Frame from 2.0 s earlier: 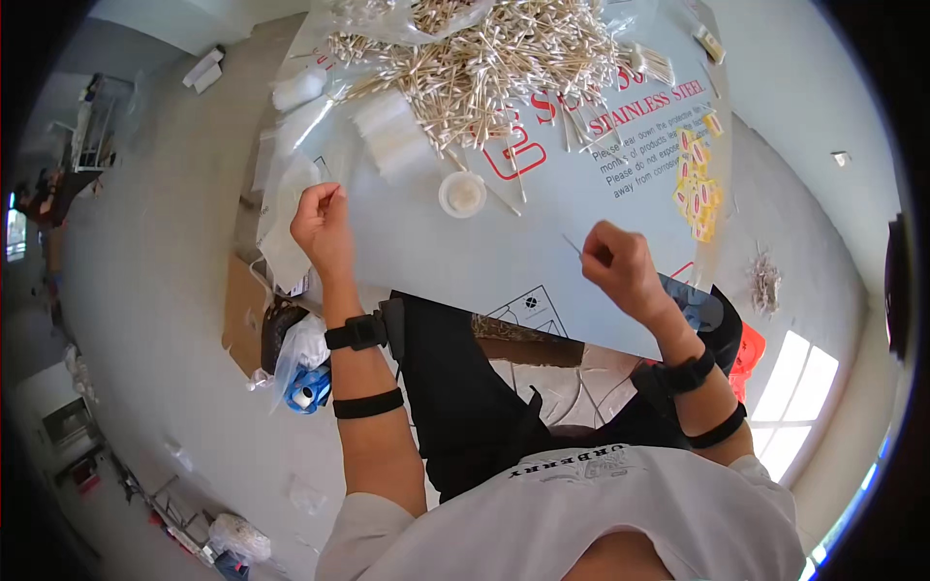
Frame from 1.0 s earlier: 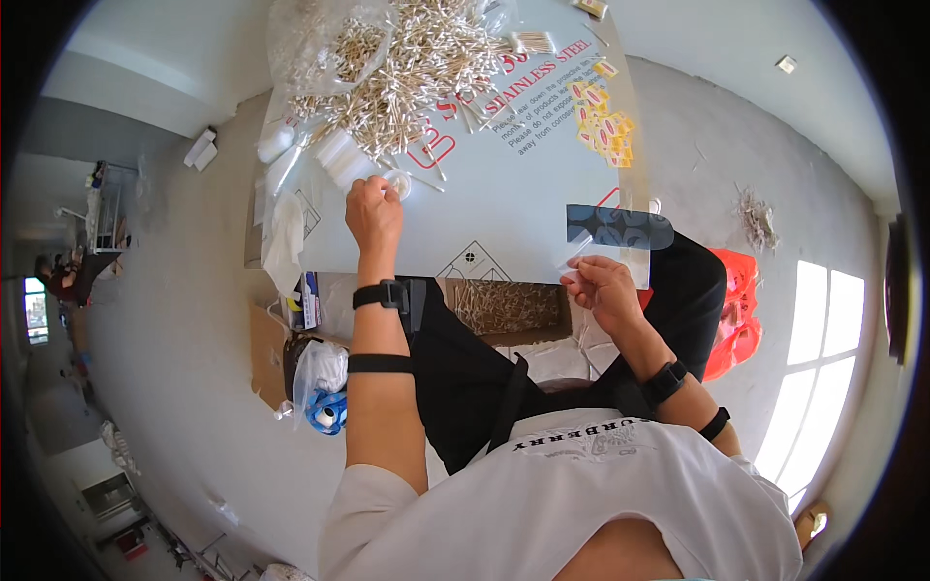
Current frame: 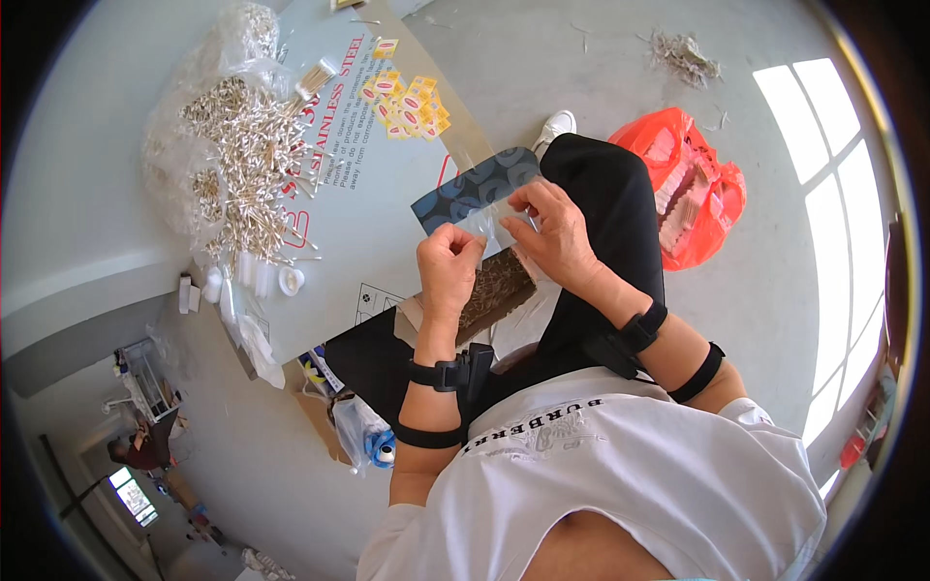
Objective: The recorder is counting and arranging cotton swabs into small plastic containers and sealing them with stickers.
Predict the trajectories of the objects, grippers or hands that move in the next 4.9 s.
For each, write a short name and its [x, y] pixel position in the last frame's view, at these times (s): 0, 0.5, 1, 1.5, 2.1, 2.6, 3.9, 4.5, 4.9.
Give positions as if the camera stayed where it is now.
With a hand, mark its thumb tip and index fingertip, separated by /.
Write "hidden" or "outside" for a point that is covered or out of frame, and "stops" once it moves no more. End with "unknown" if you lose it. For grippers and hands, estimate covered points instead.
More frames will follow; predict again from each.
small clear plastic bag: [490, 228] [516, 213] [536, 162] [555, 129] [534, 152] [520, 162] [491, 168] stops
left hand: [481, 236]/[473, 248] [518, 238]/[508, 248] [517, 175]/[516, 170] [524, 138]/[526, 130] [489, 155]/[485, 154] [477, 168]/[472, 158] [395, 280]/[388, 269] [354, 229]/[325, 209] [353, 205]/[347, 196]
right hand: [505, 213]/[518, 198] [516, 229]/[519, 239] [544, 185]/[551, 191] [545, 152]/[539, 160] [504, 189]/[508, 197] [504, 200]/[523, 210] [419, 210]/[417, 204] [411, 210]/[411, 206] [407, 213]/[407, 207]

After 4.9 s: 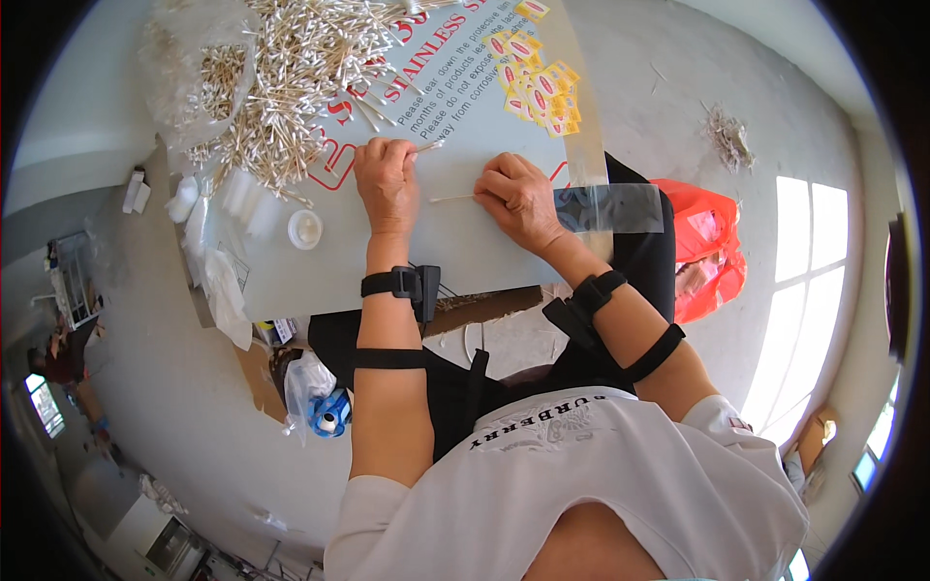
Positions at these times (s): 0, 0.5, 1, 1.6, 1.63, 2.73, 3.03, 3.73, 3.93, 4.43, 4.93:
bunch of cotton swabs: [456, 199] [458, 190] [456, 188] [449, 189] [454, 188] [466, 183] [463, 189] [484, 203] stops
left hand: [411, 159]/[412, 146] [383, 116]/[359, 124] [393, 158]/[391, 156] [403, 174]/[397, 174] [409, 182]/[402, 181] [445, 181]/[441, 169] [424, 181]/[413, 156] [485, 226]/[461, 179] [441, 212]/[411, 178] [453, 205]/[419, 170] [458, 187]/[420, 147]
right hand: [482, 197]/[487, 192] [481, 198]/[492, 182] [484, 198]/[487, 180] [485, 196]/[481, 176] [489, 194]/[485, 175] [484, 193]/[481, 178] [489, 175]/[483, 142] [453, 141]/[468, 122] [386, 97]/[410, 74] [445, 138]/[445, 128] [476, 168]/[483, 159]

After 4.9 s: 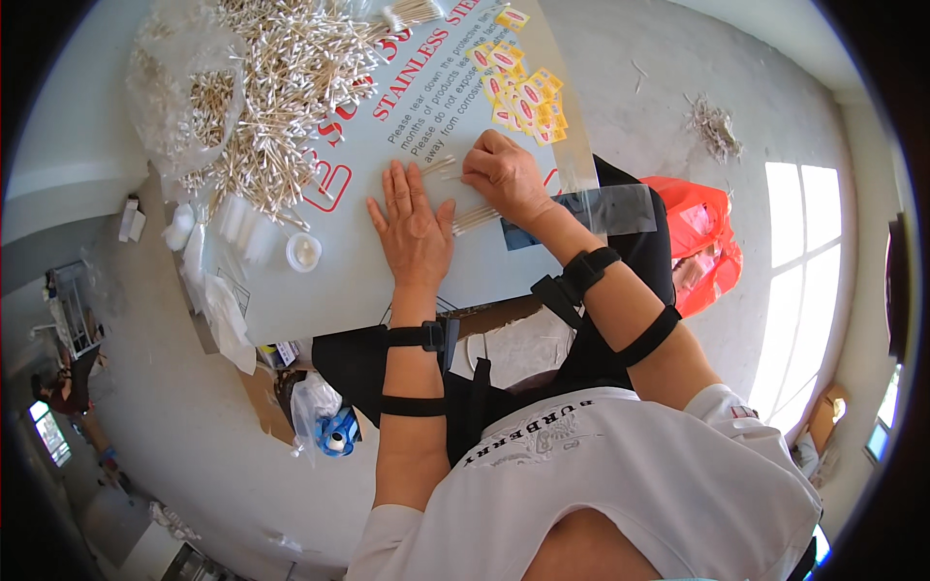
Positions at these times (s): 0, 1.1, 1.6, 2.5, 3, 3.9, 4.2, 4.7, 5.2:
left hand: [450, 202]/[410, 165] [458, 204]/[422, 168] [451, 204]/[417, 167] [413, 197]/[384, 162] [437, 194]/[415, 160] [404, 174]/[387, 149] [399, 173]/[379, 148] [442, 193]/[438, 161] [461, 190]/[441, 159]
right hand: [466, 182]/[472, 173] [431, 126]/[439, 124] [425, 130]/[429, 124] [470, 152]/[454, 137] [478, 168]/[462, 153] [398, 61]/[400, 55] [414, 103]/[415, 92] [467, 169]/[466, 165] [491, 176]/[481, 154]

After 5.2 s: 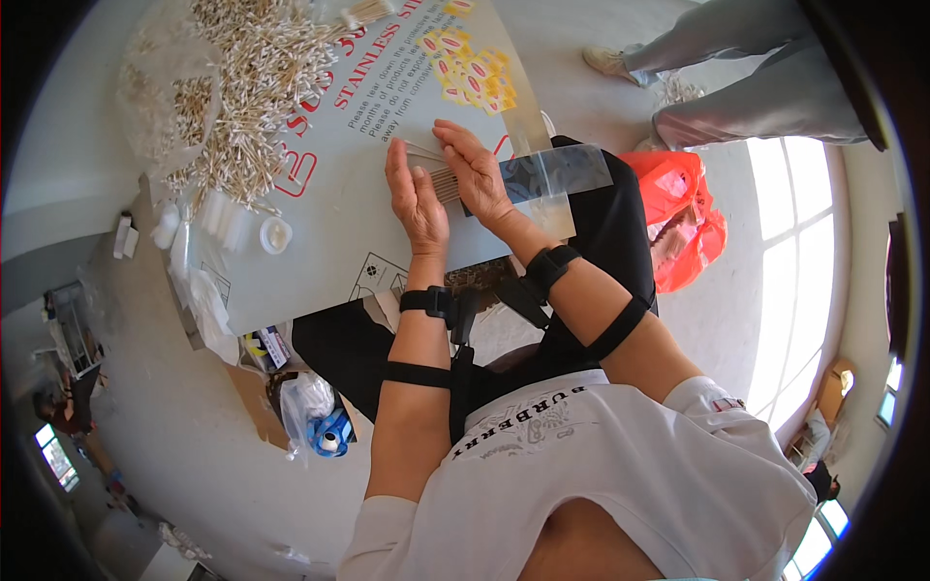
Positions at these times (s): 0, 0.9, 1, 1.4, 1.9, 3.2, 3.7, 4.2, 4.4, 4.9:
bunch of cotton swabs: [440, 177] [432, 189] [434, 190] [453, 181] [456, 182] [451, 190] [451, 187] [455, 194] [455, 193] [492, 183]
left hand: [415, 166]/[396, 140] [326, 194]/[322, 191] [356, 177]/[354, 172] [454, 192]/[434, 154] unknown
right hand: [445, 151]/[434, 132] [444, 171]/[443, 165] [447, 173]/[445, 169] [474, 165]/[467, 144] [467, 166]/[461, 153] [459, 165]/[456, 157] [464, 166]/[457, 150] [478, 180]/[470, 154] [474, 172]/[467, 149] [500, 164]/[494, 142]

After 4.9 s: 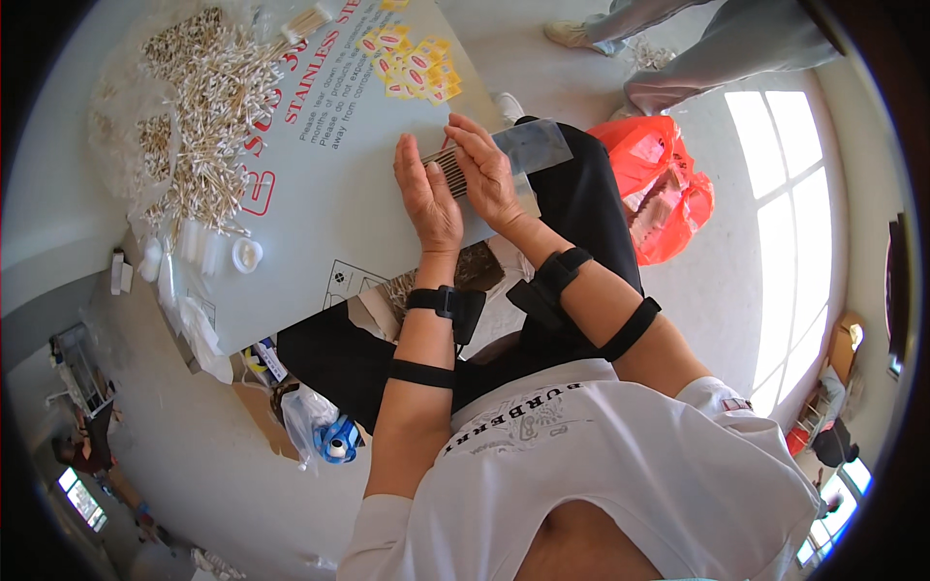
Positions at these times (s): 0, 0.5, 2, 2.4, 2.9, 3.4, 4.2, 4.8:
small clear plastic bag: [532, 147] [532, 147] [527, 144] [530, 149] [530, 149] [515, 150] [509, 153] [502, 155]
bunch of cotton swabs: [446, 173] [445, 183] [473, 166] [476, 164] [484, 160] [482, 161] [501, 154] [495, 157]
left hand: [432, 163]/[406, 136] [464, 205]/[426, 160] [493, 213]/[455, 166] [487, 208]/[459, 157] [497, 202]/[477, 146] [447, 162]/[413, 135] [523, 175]/[479, 128] [483, 154]/[434, 126]
right hand: [455, 152]/[446, 130] [461, 198]/[435, 158] [501, 156]/[507, 160] [498, 155]/[508, 157] [494, 156]/[506, 159] [526, 130]/[514, 141] [514, 133]/[506, 147] [509, 133]/[504, 144]

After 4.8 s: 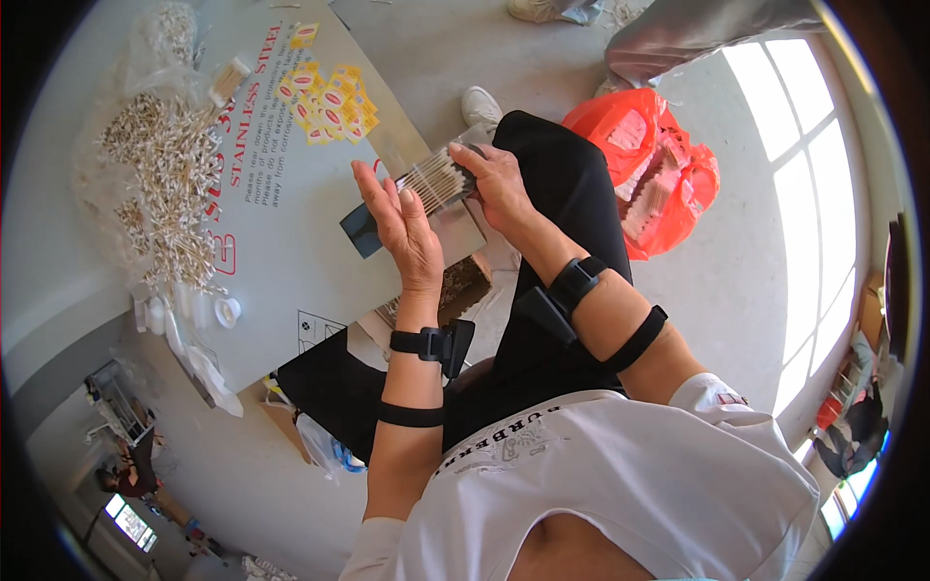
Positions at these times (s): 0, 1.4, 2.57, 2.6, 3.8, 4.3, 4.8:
yellow label with red oval: hidden [330, 99] [401, 194] [403, 195] [416, 186] stops
left hand: [407, 189]/[358, 165] [333, 107]/[316, 110] [390, 197]/[384, 213] [393, 198]/[387, 214] [423, 188]/[404, 201] [431, 218]/[384, 187] [456, 218]/[386, 186]

